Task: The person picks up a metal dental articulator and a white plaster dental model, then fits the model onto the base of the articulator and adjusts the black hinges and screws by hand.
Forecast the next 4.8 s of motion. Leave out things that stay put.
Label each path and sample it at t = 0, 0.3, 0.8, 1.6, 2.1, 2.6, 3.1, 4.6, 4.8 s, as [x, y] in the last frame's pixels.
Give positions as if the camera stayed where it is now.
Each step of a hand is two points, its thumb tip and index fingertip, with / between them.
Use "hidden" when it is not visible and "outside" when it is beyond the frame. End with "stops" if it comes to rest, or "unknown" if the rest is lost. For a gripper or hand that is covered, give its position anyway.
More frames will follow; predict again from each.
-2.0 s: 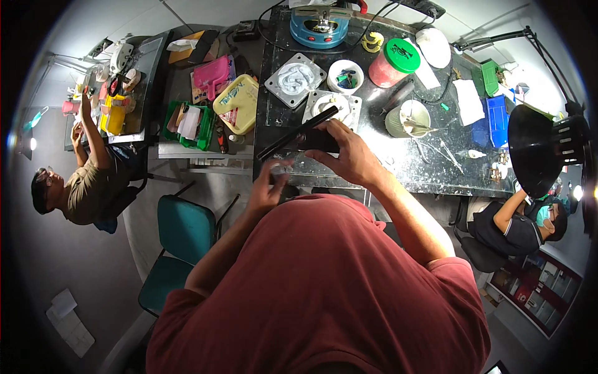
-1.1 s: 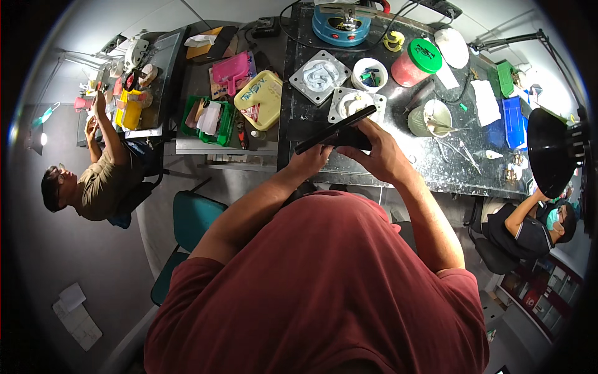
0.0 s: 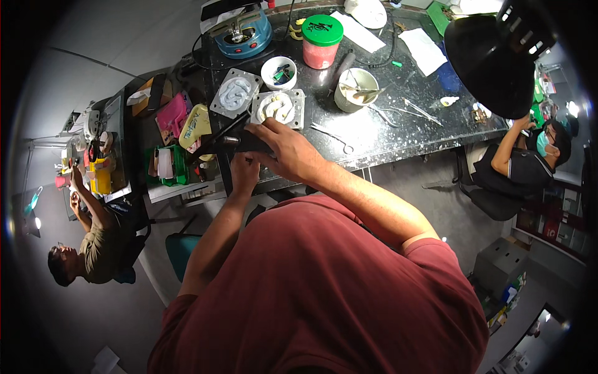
black metal screw press with T-handle: [234, 141] [233, 149] [258, 140] [264, 143] [263, 152] [252, 140] [236, 143] [251, 132] [251, 137]
small round metal press fitting: hidden hidden hidden hidden hidden [136, 129] [254, 151] [261, 142] [260, 148]
left hand: [257, 155]/[253, 157] [252, 173]/[244, 164] [193, 169]/[191, 168] [189, 131]/[182, 128] [186, 133]/[179, 131] [143, 133]/[137, 126] [262, 158]/[252, 146] [271, 145]/[270, 138] [273, 149]/[263, 137]
right hand: [254, 157]/[251, 128] [255, 156]/[250, 126] [272, 152]/[276, 125] [288, 146]/[280, 125] [288, 157]/[278, 128] [275, 153]/[272, 115] [237, 137]/[214, 124] [248, 133]/[230, 125] [251, 145]/[230, 136]

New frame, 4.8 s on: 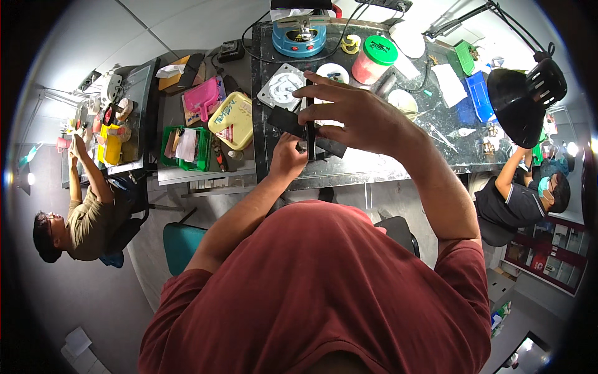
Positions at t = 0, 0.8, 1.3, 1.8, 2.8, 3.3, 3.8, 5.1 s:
black metal screw press with T-handle: [306, 131] [301, 137] [300, 144] [302, 140] [302, 139] [303, 141] [303, 141] [307, 133]
left hand: [314, 149]/[305, 135] [315, 151]/[307, 152] [309, 157]/[307, 156] [314, 150]/[311, 153] [312, 152]/[306, 149] [310, 152]/[304, 153] [312, 150]/[309, 141] [300, 144]/[295, 141]
right hand: [322, 135]/[305, 121] [316, 137]/[300, 126] [317, 124]/[294, 113] [303, 130]/[303, 123] [306, 129]/[309, 120] [322, 129]/[296, 115] [318, 121]/[296, 124] [326, 130]/[336, 117]

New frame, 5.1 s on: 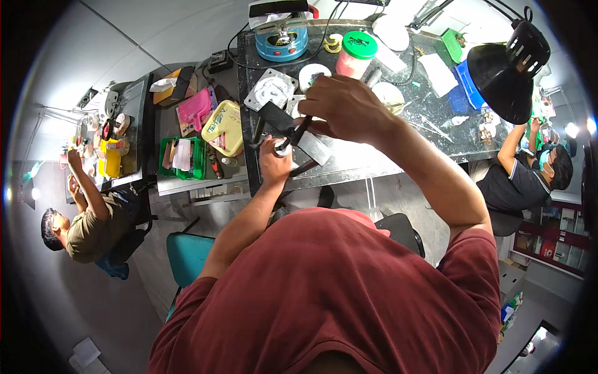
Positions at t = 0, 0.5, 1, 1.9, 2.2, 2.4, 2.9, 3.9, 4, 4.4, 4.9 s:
black metal screw press with T-handle: [292, 134] [301, 153] [321, 155] [330, 154] [331, 159] [326, 160] [319, 165] [324, 165] [313, 155] [289, 122] [267, 130]
small round metal press fitting: [282, 150] [262, 154] [277, 158] [288, 160] [294, 162] [284, 169] [275, 175] [285, 175] [280, 163] [248, 133] [244, 151]
pale ribbed plastic cup: [387, 98] [387, 98] [387, 98] [387, 98] [387, 98] [387, 98] [387, 98] [387, 98] [387, 98] [387, 98] [376, 120]
left hand: [289, 146]/[284, 144] [260, 156]/[257, 154] [275, 159]/[270, 160] [288, 163]/[282, 164] [292, 161]/[285, 166] [289, 173]/[281, 175] [281, 179]/[273, 177] [290, 187]/[285, 183] [284, 170]/[278, 169] [252, 135]/[247, 132] [251, 153]/[245, 154]
right hand: [305, 128]/[313, 113] [368, 148]/[354, 120] [379, 147]/[380, 139] [384, 158]/[384, 139] [385, 145]/[386, 140] [389, 163]/[378, 145] [379, 145]/[377, 134] [390, 164]/[381, 128] [373, 135]/[369, 115] [349, 104]/[345, 117] [363, 147]/[358, 125]

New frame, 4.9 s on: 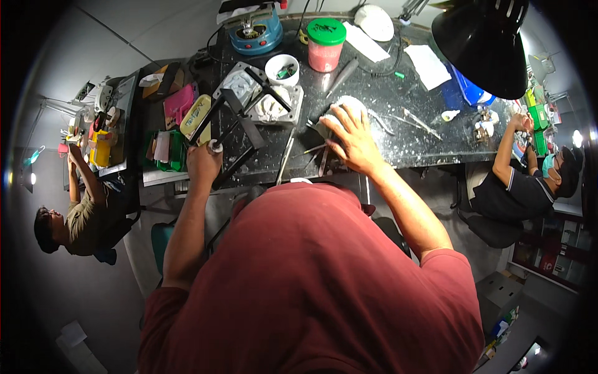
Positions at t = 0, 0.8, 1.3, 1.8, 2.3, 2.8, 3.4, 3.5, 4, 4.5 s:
black metal screw press with T-handle: [237, 126] [238, 130] [231, 144] [223, 153] [220, 164] [220, 165] [214, 169] [217, 166] [208, 168] [206, 173]
small round metal press fitting: [214, 147] [217, 148] [212, 163] [211, 176] [208, 183] [209, 185] [203, 190] [206, 186] [197, 188] [197, 193]
pale ribbed plastic cup: [344, 114] [349, 100] [354, 88] stops
bunch of steel scissors and small tools: [324, 152] [324, 152] [324, 152] [324, 136] [325, 126] [326, 133] [369, 85] [367, 83] [354, 74] [354, 74]
long thin metal hand tools: [286, 155] [286, 155] [286, 155] [286, 155] [286, 155] [286, 155] [286, 155] [286, 155] [286, 155] [263, 170]
small wooden-handled spatula: hidden [344, 125] [358, 105] [355, 99] [355, 99] [355, 99] hidden hidden hidden hidden
left hand: [220, 148]/[215, 150] [223, 148]/[217, 147] [218, 159]/[213, 161] [217, 172]/[212, 170] [215, 178]/[210, 177] [216, 184]/[211, 177] [209, 188]/[206, 182] [211, 184]/[207, 178] [202, 184]/[200, 179] [201, 189]/[198, 184]
right hand: [331, 144]/[325, 120] [357, 88]/[351, 85] [357, 122]/[357, 117] [328, 137]/[337, 135] [326, 123]/[338, 119] [330, 145]/[339, 135] [381, 96]/[377, 92] [378, 85]/[377, 83] [293, 164]/[284, 158] [274, 168]/[265, 164]

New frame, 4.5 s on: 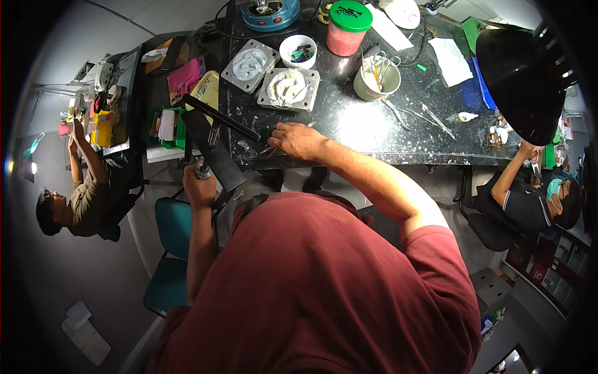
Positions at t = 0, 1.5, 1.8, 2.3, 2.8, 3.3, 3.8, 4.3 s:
black metal screw press with T-handle: [212, 151] [238, 132] [261, 119] [290, 101] [281, 95] [271, 91] [277, 100] [280, 94]
small round metal press fitting: [203, 171] [222, 154] [237, 143] [255, 112] [255, 104] [239, 112] [247, 119] [243, 111]
long thin metal hand tools: [272, 149] [377, 70] hidden hidden hidden hidden hidden hidden
left hand: [207, 167]/[204, 162] [227, 151]/[225, 151] [244, 145]/[239, 145] [259, 131]/[251, 130] [268, 125]/[258, 126] [251, 120]/[243, 117] [260, 133]/[248, 140] [250, 113]/[243, 119]
right hand: [283, 148]/[275, 144] [400, 53]/[408, 43] [367, 85]/[363, 51] [327, 80]/[339, 63] [329, 64]/[339, 44] [360, 104]/[332, 41] [349, 86]/[329, 47] [319, 49]/[332, 59]

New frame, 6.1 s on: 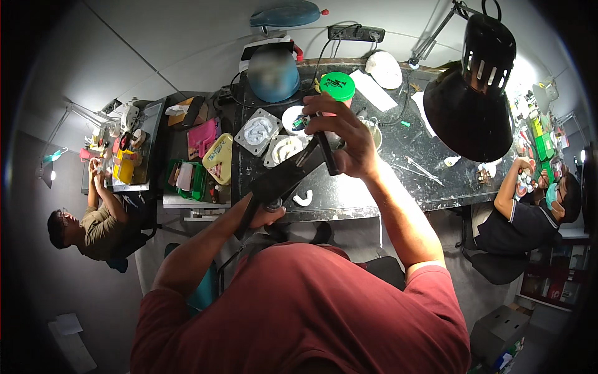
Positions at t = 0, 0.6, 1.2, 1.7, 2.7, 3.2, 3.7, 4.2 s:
black metal screw press with T-handle: [278, 180] [284, 160] [265, 167] [276, 164] [274, 150] [266, 155] [273, 148] [270, 137]
small round metal press fitting: [273, 204] [252, 169] [262, 193] [256, 178] [247, 167] [260, 189] [265, 186] hidden
left hand: [282, 213]/[273, 216] [253, 169]/[248, 172] [272, 201]/[262, 208] [268, 191]/[259, 193] [250, 169]/[242, 169] [275, 202]/[262, 210] [277, 201]/[264, 207] [264, 171]/[256, 176]
right hand: [333, 175]/[309, 129] [316, 124]/[330, 141] [323, 158]/[298, 110] [296, 129]/[315, 116] [309, 113]/[316, 115] [302, 141]/[285, 106] [284, 113]/[292, 103] [301, 99]/[299, 92]

